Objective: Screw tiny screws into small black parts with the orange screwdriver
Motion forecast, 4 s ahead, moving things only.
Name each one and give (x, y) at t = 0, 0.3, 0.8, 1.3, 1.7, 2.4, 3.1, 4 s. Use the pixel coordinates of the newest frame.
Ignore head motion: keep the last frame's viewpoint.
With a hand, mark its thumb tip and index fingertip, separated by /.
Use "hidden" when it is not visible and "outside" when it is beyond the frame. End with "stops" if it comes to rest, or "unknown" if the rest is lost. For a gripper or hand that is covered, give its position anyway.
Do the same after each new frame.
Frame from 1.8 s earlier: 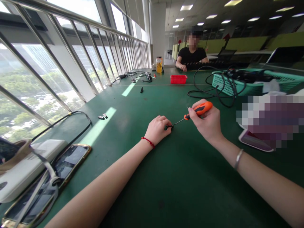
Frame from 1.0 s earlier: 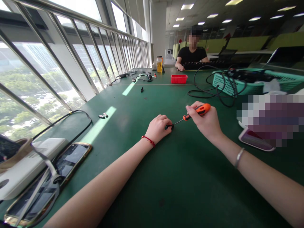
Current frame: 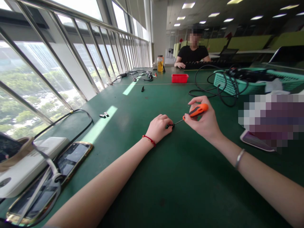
orange and black screwdriver: (192, 114) (194, 118) (193, 116) (187, 124) (183, 127) (184, 121) (184, 127) (184, 121)
small black plastic part: (171, 125) (170, 125) (170, 125) (170, 126) (172, 126) (175, 119) stops
right hand: (184, 116)/(191, 107) (182, 115)/(187, 111) (183, 118)/(186, 112) (181, 122)/(179, 121) (178, 129)/(176, 125) (180, 121)/(178, 119) (178, 126)/(176, 123) (180, 120)/(180, 120)

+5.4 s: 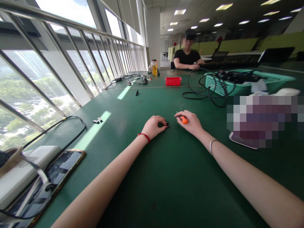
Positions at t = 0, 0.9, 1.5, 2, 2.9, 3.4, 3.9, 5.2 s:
orange and black screwdriver: (182, 118) (175, 128) (180, 123) (180, 123) (180, 123) (180, 124) (180, 124) (182, 118)
small black plastic part: (166, 124) (165, 126) (160, 123) (146, 123) (101, 128) (102, 128) (102, 128) (170, 127)
left hand: (166, 127)/(166, 127) (166, 127)/(166, 127) (160, 125)/(161, 126) (146, 125)/(147, 125) (100, 128)/(98, 128) (101, 128)/(98, 129) (101, 128)/(98, 128) (171, 128)/(173, 127)
right hand: (179, 119)/(175, 118) (170, 127)/(168, 125) (175, 123)/(173, 120) (175, 123)/(173, 121) (175, 124)/(172, 123) (175, 125)/(172, 123) (175, 125)/(172, 123) (177, 119)/(174, 116)

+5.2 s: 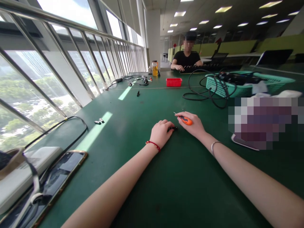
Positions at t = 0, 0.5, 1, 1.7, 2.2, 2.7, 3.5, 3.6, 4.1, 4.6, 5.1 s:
orange and black screwdriver: (184, 119) (193, 108) (189, 108) (188, 108) (186, 107) (187, 108) (188, 109) (188, 109) (187, 109) (183, 108) (183, 109)
right hand: (179, 120)/(176, 118) (184, 110)/(184, 111) (181, 110)/(183, 114) (182, 112)/(185, 105) (179, 112)/(184, 103) (182, 103)/(188, 104) (182, 103)/(188, 104) (182, 103)/(187, 105) (182, 106)/(185, 101) (179, 109)/(182, 101) (179, 112)/(180, 104)

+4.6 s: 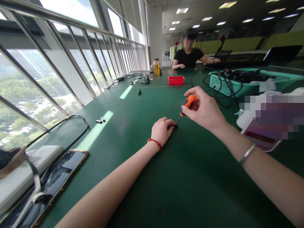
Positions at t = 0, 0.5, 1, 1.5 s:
right hand: (182, 108)/(185, 99) (182, 110)/(183, 102) (180, 109)/(184, 108) (181, 107)/(188, 111)

